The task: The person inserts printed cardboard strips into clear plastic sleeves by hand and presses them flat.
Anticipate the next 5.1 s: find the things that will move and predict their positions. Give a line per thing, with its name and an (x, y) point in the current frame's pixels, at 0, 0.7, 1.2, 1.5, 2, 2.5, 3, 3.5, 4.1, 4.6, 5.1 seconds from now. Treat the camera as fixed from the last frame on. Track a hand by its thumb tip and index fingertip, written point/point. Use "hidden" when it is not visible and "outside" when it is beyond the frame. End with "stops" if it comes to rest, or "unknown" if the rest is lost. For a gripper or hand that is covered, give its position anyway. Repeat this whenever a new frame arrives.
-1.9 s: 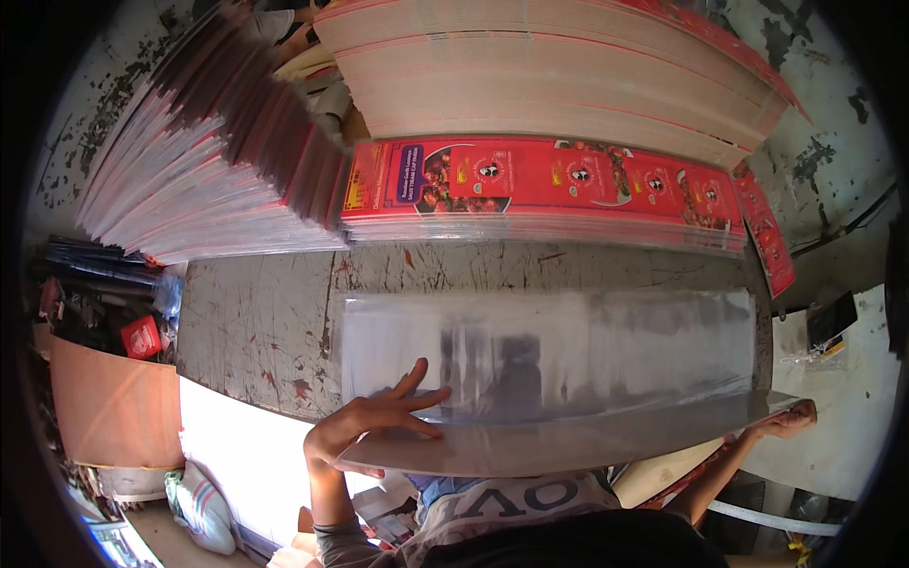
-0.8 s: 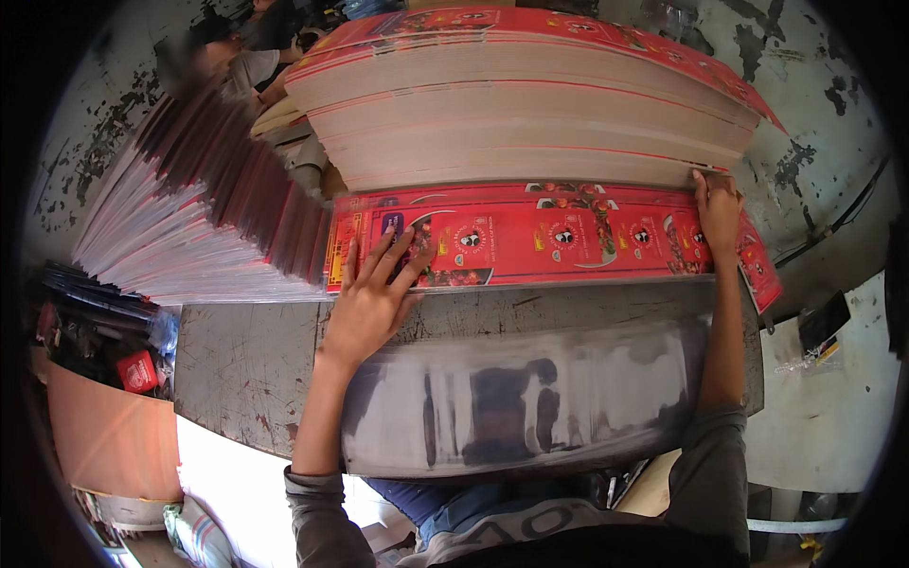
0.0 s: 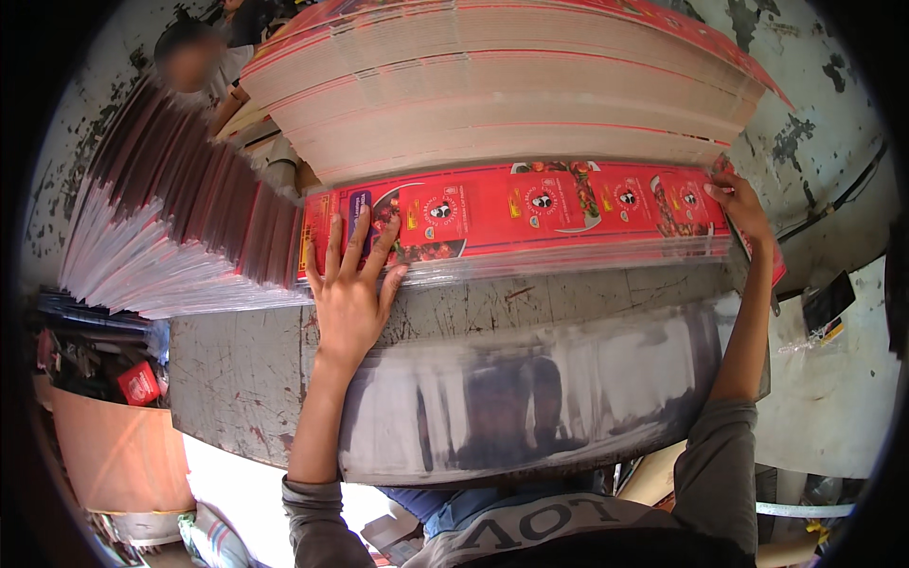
red printed cardboard strip: outside outside outside outside (505, 138) (523, 280) (512, 288) (518, 295) (577, 375) (557, 371) (552, 364)
left hand: (401, 267)/(394, 221) (401, 267)/(395, 222) (404, 268)/(399, 223) (405, 266)/(399, 221) (303, 280)/(200, 294) (338, 290)/(341, 284) (323, 289)/(305, 270) (324, 297)/(314, 269) (314, 403)/(317, 356) (339, 405)/(335, 360) (346, 404)/(343, 360)
right hand: (708, 185)/(711, 180) (690, 66)/(699, 24) (650, 40)/(641, 17) (655, 46)/(644, 23) (729, 184)/(726, 165) (683, 254)/(682, 239) (667, 281)/(666, 268) (654, 290)/(666, 275) (681, 379)/(675, 351) (654, 358)/(685, 303) (657, 345)/(706, 299)

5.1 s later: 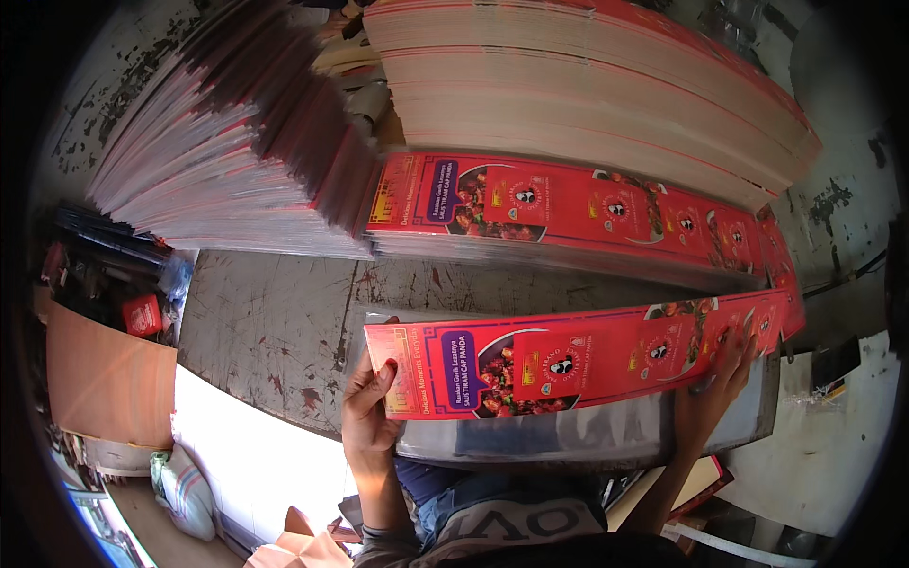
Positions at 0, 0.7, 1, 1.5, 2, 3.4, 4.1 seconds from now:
red printed cardboard strip: (604, 359) (581, 381) (575, 374) (570, 380) (556, 385) (548, 386) (591, 317)
left hand: (388, 368)/(390, 325) (325, 357)/(317, 350) (307, 352)/(314, 334) (323, 359)/(322, 347) (336, 364)/(332, 354) (322, 373)/(322, 399) (423, 374)/(398, 333)
right hand: (684, 366)/(737, 328) (784, 390)/(787, 355) (773, 387)/(769, 357) (774, 386)/(779, 361) (652, 443)/(698, 405) (615, 415)/(641, 382) (711, 325)/(715, 320)

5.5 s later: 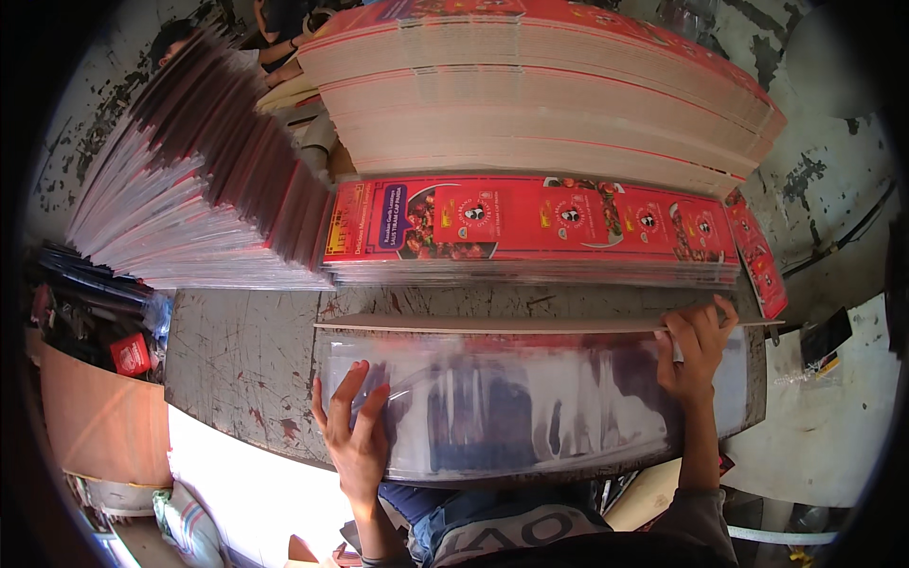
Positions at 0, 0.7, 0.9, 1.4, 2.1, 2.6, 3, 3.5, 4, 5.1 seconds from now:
red printed cardboard strip: (547, 327) (548, 320) (546, 318) (544, 323) (549, 314) (478, 295) (317, 346) (496, 332) (554, 342) (556, 334)
clear plastic sleeve: (543, 405) (543, 405) (543, 405) (536, 409) (537, 409) (537, 407) (553, 407) (549, 416) (536, 410) (522, 407)
left hand: (372, 402)/(383, 386) (383, 404)/(379, 404) (396, 404)/(370, 409) (379, 420)/(364, 394) (374, 414)/(357, 391) (370, 430)/(360, 381) (374, 422)/(358, 379) (365, 411)/(351, 370) (339, 376)/(340, 356) (339, 372)/(325, 355)
right hand: (661, 330)/(665, 320) (664, 328)/(668, 320) (664, 325)/(668, 317) (667, 328)/(669, 318) (673, 320)/(678, 312) (648, 276)/(666, 250) (441, 274)/(458, 244) (591, 316)/(602, 294) (634, 339)/(659, 315) (635, 334)/(661, 307)

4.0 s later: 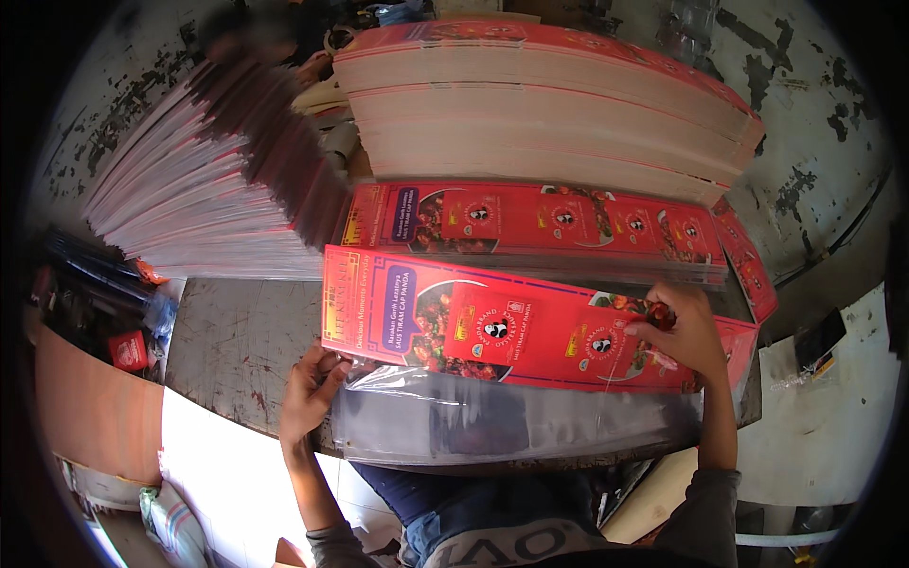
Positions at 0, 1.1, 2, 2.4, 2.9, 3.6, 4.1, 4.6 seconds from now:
red printed cardboard strip: (551, 335) (554, 331) (555, 330) (559, 335) (553, 347) (551, 360) (553, 357) (552, 366)
left hand: (344, 363)/(346, 344) (344, 359)/(332, 343) (343, 359)/(331, 345) (341, 355)/(330, 343) (343, 359)/(332, 342) (339, 344)/(330, 330) (447, 402)/(439, 342) (401, 389)/(375, 329)
right hand: (627, 331)/(650, 309) (629, 330)/(652, 304) (630, 325)/(657, 300) (632, 322)/(659, 302) (624, 329)/(652, 315) (619, 329)/(630, 302) (566, 435)/(567, 367) (688, 360)/(705, 317)

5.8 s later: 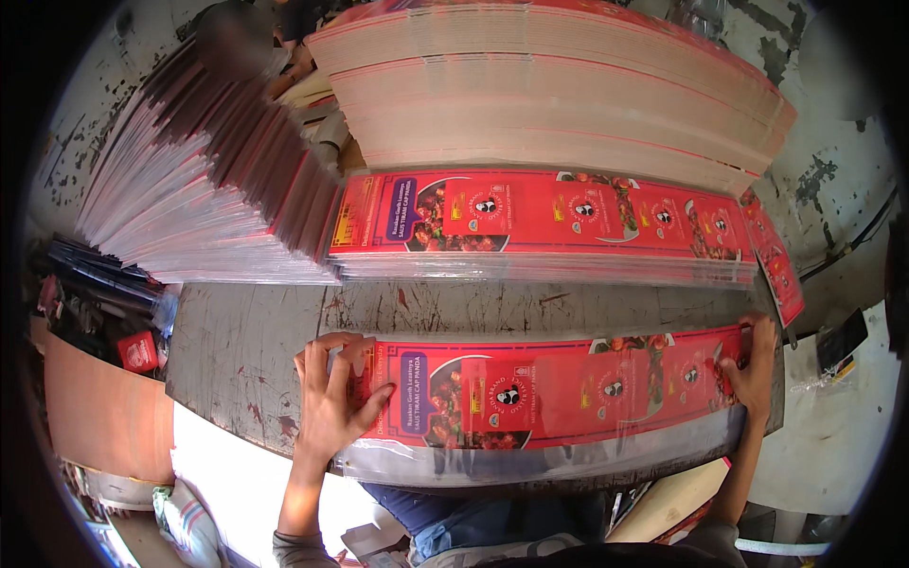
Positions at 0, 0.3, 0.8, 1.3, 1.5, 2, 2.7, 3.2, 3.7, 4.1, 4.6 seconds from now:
red printed cardboard strip: (568, 392) (567, 399) (567, 402) (566, 404) (566, 408) (567, 411) (566, 402) (565, 404) (567, 412) stops
left hand: (389, 391)/(365, 343) (385, 385)/(369, 348) (381, 387)/(373, 356) (403, 404)/(377, 351) (403, 404)/(378, 350) (398, 398)/(372, 359) (387, 377)/(365, 356) (383, 376)/(361, 363) stops
right hand: (715, 364)/(743, 321) (716, 367)/(742, 326) (714, 359)/(744, 327) (712, 363)/(744, 332) (712, 362)/(745, 333) (714, 362)/(747, 335) (718, 351)/(739, 329) (720, 347)/(742, 333) (723, 346)/(742, 334) (722, 346)/(742, 334) (726, 339)/(744, 335)

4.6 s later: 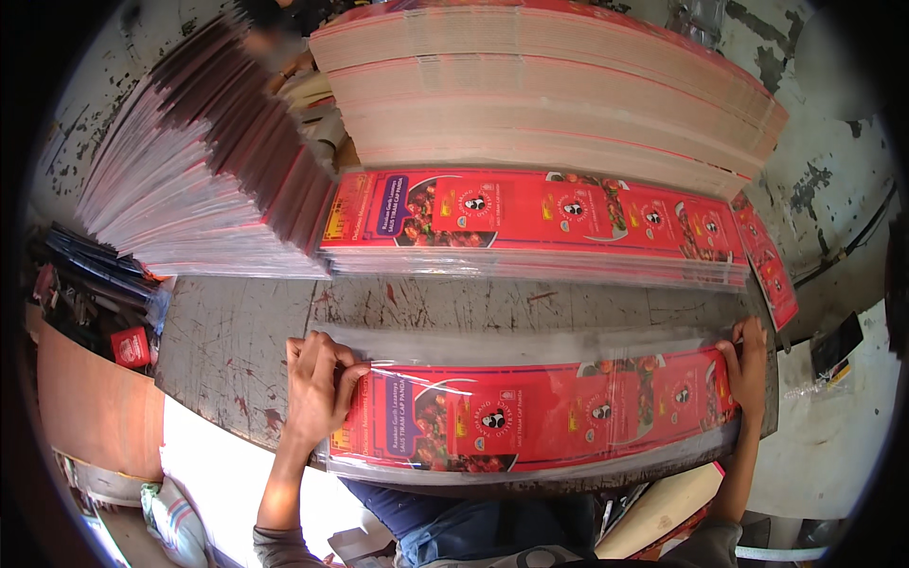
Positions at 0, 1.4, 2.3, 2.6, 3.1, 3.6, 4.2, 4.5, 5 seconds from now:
red printed cardboard strip: (554, 415) (558, 440) (551, 509) (583, 243) (550, 217) (541, 209) stops
clear plastic sleeve: (552, 412) (556, 437) (551, 509) (584, 238) (550, 217) (541, 209) stops
left hand: (365, 366)/(348, 361) (340, 409)/(309, 413) (361, 523)/(371, 490) (278, 225)/(253, 182) (435, 269)/(438, 223) (423, 257)/(428, 212) (411, 246)/(414, 208) (434, 277)/(424, 218) unknown
right hand: (719, 342)/(737, 338) (783, 347)/(775, 354) (772, 474)/(780, 449) (816, 223)/(814, 215) (664, 195)/(676, 182) (612, 215)/(627, 186) (609, 202)/(627, 204) (601, 209)/(618, 209) (589, 217)/(602, 189)

